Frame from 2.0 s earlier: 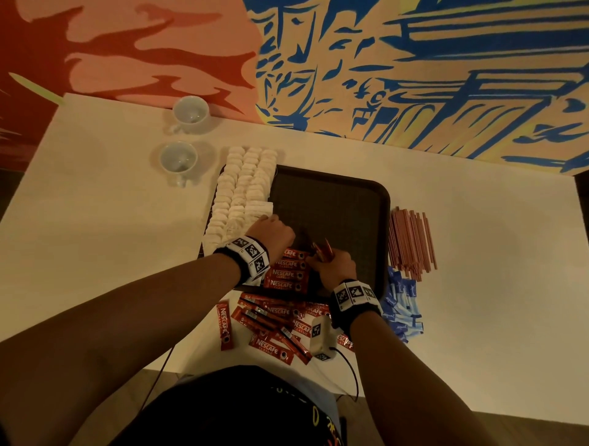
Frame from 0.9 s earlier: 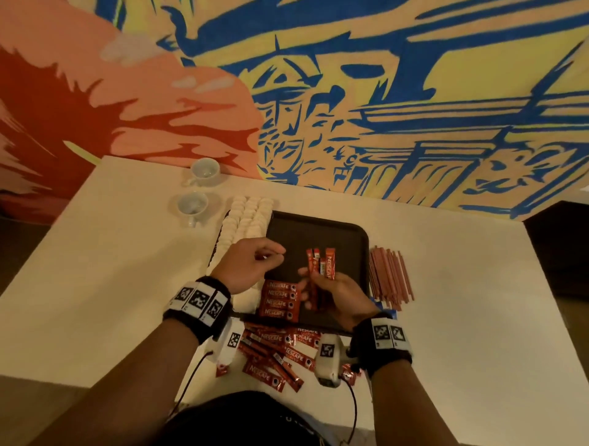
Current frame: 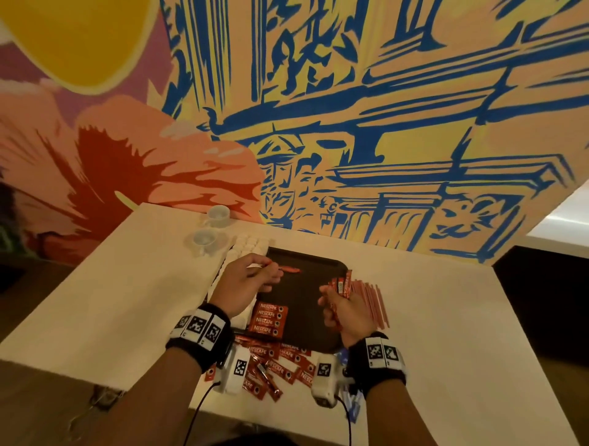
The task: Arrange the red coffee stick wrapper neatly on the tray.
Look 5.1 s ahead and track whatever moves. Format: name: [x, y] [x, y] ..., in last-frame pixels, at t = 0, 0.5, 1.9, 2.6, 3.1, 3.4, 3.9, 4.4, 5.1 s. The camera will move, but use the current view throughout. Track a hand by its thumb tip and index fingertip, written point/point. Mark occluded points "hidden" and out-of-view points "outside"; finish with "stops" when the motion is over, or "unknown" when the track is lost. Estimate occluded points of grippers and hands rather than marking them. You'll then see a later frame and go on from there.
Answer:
first bunch of red coffee sticks: [342, 287] [338, 278] [329, 278] [331, 300] [327, 297] [319, 286] [316, 280] [323, 262] [335, 273]
red Nescafe coffee stick: [286, 269] [294, 292] [282, 276] [277, 300] stops
red Nescafe coffee stick: hidden hidden hidden hidden hidden hidden [303, 264] [291, 266] [281, 282]
left hand: [274, 264]/[273, 265] [286, 298]/[288, 286] [278, 276]/[279, 271] [272, 293]/[277, 291] [275, 288]/[279, 286] [304, 270]/[306, 271] [287, 253]/[291, 255] [277, 262]/[281, 252] [277, 278]/[278, 273]
right hand: [327, 288]/[320, 291] [312, 284]/[315, 292] [322, 262]/[314, 277] [326, 278]/[318, 292] [334, 271]/[314, 293] [330, 263]/[301, 288] [318, 255]/[300, 276] [305, 265]/[306, 275] [321, 268]/[316, 279]

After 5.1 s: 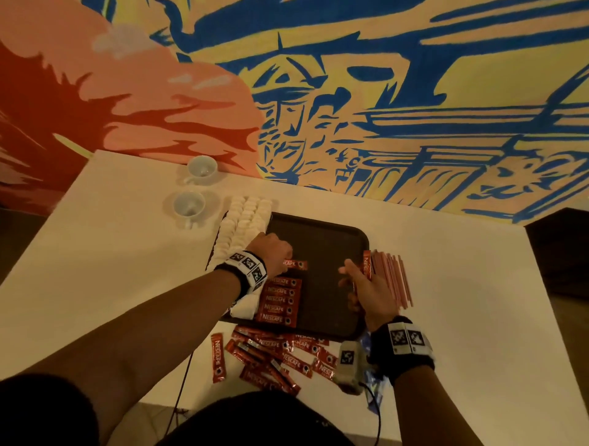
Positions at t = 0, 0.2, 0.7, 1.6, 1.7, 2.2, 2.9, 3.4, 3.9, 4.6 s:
first bunch of red coffee sticks: [366, 267] [372, 270] [366, 271] [337, 292] [337, 302] hidden hidden hidden hidden hidden
red Nescafe coffee stick: hidden hidden hidden hidden hidden [346, 314] [306, 278] [287, 251] [288, 264] hidden
red Nescafe coffee stick: hidden hidden hidden hidden hidden [404, 317] [367, 306] [337, 288] [322, 283] [321, 295]
left hand: [288, 262]/[288, 254] [280, 265]/[282, 262] [280, 265]/[280, 262] [335, 264]/[336, 250] [335, 277]/[339, 265] [333, 317]/[334, 303] [300, 295]/[300, 280] [280, 253]/[280, 246] [281, 259]/[287, 256] [325, 300]/[330, 288]
right hand: [349, 261]/[340, 272] [354, 269]/[347, 278] [353, 264]/[341, 275] [356, 253]/[312, 293] [352, 260]/[311, 299] [366, 310]/[363, 314] [361, 315]/[355, 295] [348, 293]/[350, 286] [345, 288]/[341, 279] [338, 300]/[339, 291]

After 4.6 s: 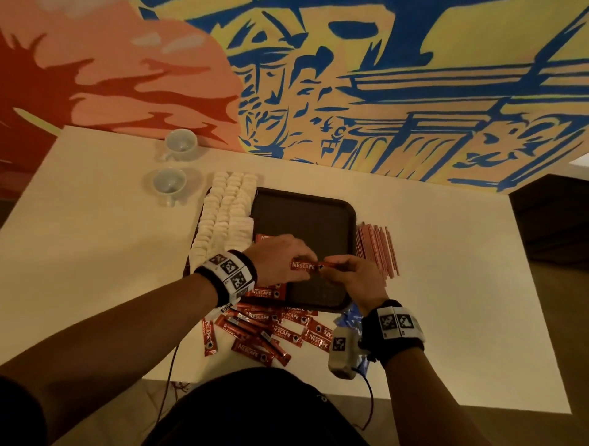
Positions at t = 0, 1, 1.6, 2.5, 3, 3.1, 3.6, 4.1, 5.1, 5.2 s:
red Nescafe coffee stick: [307, 266] [277, 232] [275, 232] stops
second bunch of red coffee sticks: [255, 333] [255, 333] [255, 333] [247, 325] [243, 314] [242, 317] [257, 311] [275, 296] [269, 239] [271, 233]
red Nescafe coffee stick: [209, 337] [209, 337] [209, 337] [208, 319] [212, 322] [211, 320] [235, 334] [244, 332] hidden hidden
left hand: [312, 270]/[316, 259] [276, 232]/[277, 226] [274, 227]/[279, 221] [216, 338]/[204, 333] [210, 342]/[196, 333] [204, 340]/[192, 331] [217, 345]/[216, 332] [234, 349]/[230, 328] [258, 265]/[265, 249] [269, 257]/[272, 247]
right hand: [325, 270]/[326, 262] [316, 331]/[318, 313] [323, 327]/[320, 324] [247, 361]/[263, 309] [259, 329]/[259, 308] [262, 331]/[259, 309] [259, 325]/[264, 309] [265, 295]/[265, 303] [281, 224]/[264, 248] [290, 213]/[264, 237]

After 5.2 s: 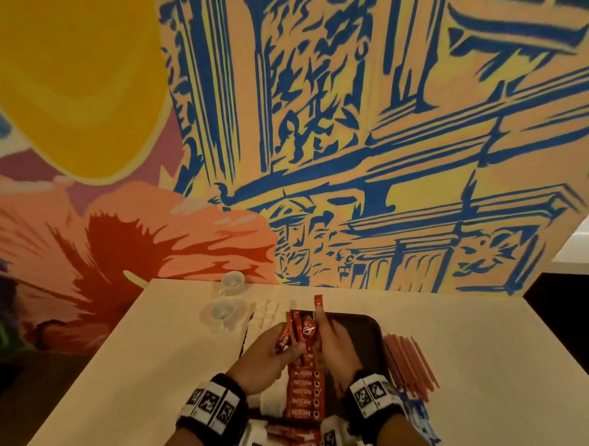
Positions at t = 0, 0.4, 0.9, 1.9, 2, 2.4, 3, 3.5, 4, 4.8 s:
second bunch of red coffee sticks: [306, 329] [325, 315] [365, 322] [366, 320] [370, 317] [357, 301] [355, 305] [353, 321] [357, 330] [343, 316]
red Nescafe coffee stick: hidden hidden [313, 322] [333, 343] [335, 343] [323, 323] [309, 318] [307, 340] stops
left hand: [305, 338]/[307, 332] [324, 333]/[327, 327] [312, 317]/[319, 332] [321, 339]/[317, 339] [316, 340]/[316, 346] [317, 327]/[317, 313] [304, 322]/[303, 317] [298, 333]/[298, 333] [299, 335]/[303, 336] [322, 297]/[326, 289]
right hand: [317, 308]/[300, 331] [310, 316]/[306, 318] [345, 314]/[346, 323] [343, 340]/[345, 340] [346, 335]/[347, 337] [338, 315]/[342, 320] [339, 307]/[344, 321] [340, 324]/[343, 337] [343, 333]/[345, 343] [329, 326]/[335, 327]

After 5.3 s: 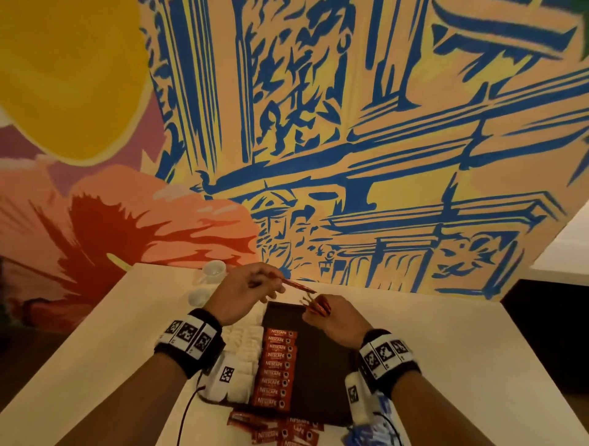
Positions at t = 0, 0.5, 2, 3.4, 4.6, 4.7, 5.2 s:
second bunch of red coffee sticks: [318, 305] [328, 283] [330, 294] [338, 309] [368, 298] [345, 304] [325, 304]
red Nescafe coffee stick: [294, 284] [287, 287] [273, 308] hidden hidden hidden hidden
red Nescafe coffee stick: hidden hidden hidden hidden [293, 313] [293, 306] [283, 300]
left hand: [278, 281]/[281, 279] [272, 287]/[273, 275] [270, 308]/[273, 302] [300, 312]/[304, 306] [294, 339]/[286, 332] [299, 330]/[289, 326] [299, 306]/[305, 319]
right hand: [302, 314]/[311, 319] [304, 293]/[305, 300] [315, 294]/[313, 306] [341, 284]/[329, 301] [349, 287]/[350, 302] [319, 303]/[323, 310] [303, 315]/[302, 312]

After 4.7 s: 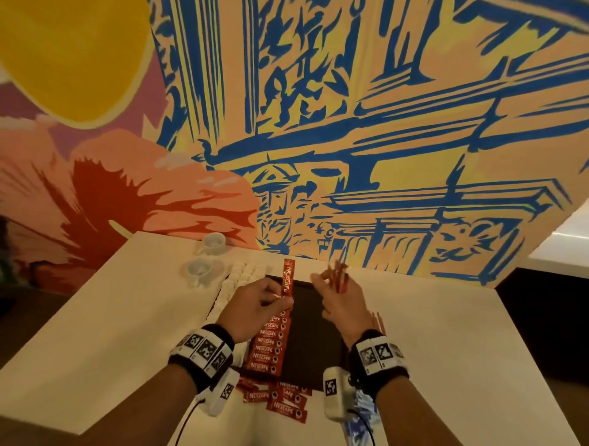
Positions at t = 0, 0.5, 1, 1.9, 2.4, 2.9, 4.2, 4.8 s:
second bunch of red coffee sticks: [339, 278] [320, 277] [315, 272] [318, 285] [312, 297] [305, 291] [315, 298] [318, 295]
red Nescafe coffee stick: [288, 277] [279, 270] [286, 276] [280, 286] [281, 287] hidden [281, 289] [281, 289]
left hand: [293, 299]/[283, 296] [293, 277]/[299, 291] [285, 280]/[288, 270] [273, 282]/[274, 281] [275, 280]/[278, 280] [294, 271]/[296, 274] [272, 282]/[276, 280] [274, 290]/[281, 291]
right hand: [314, 275]/[317, 283] [297, 286]/[296, 284] [299, 279]/[296, 279] [307, 282]/[307, 292] [299, 298]/[303, 297] [292, 292]/[293, 297] [302, 298]/[301, 300] [305, 295]/[303, 297]

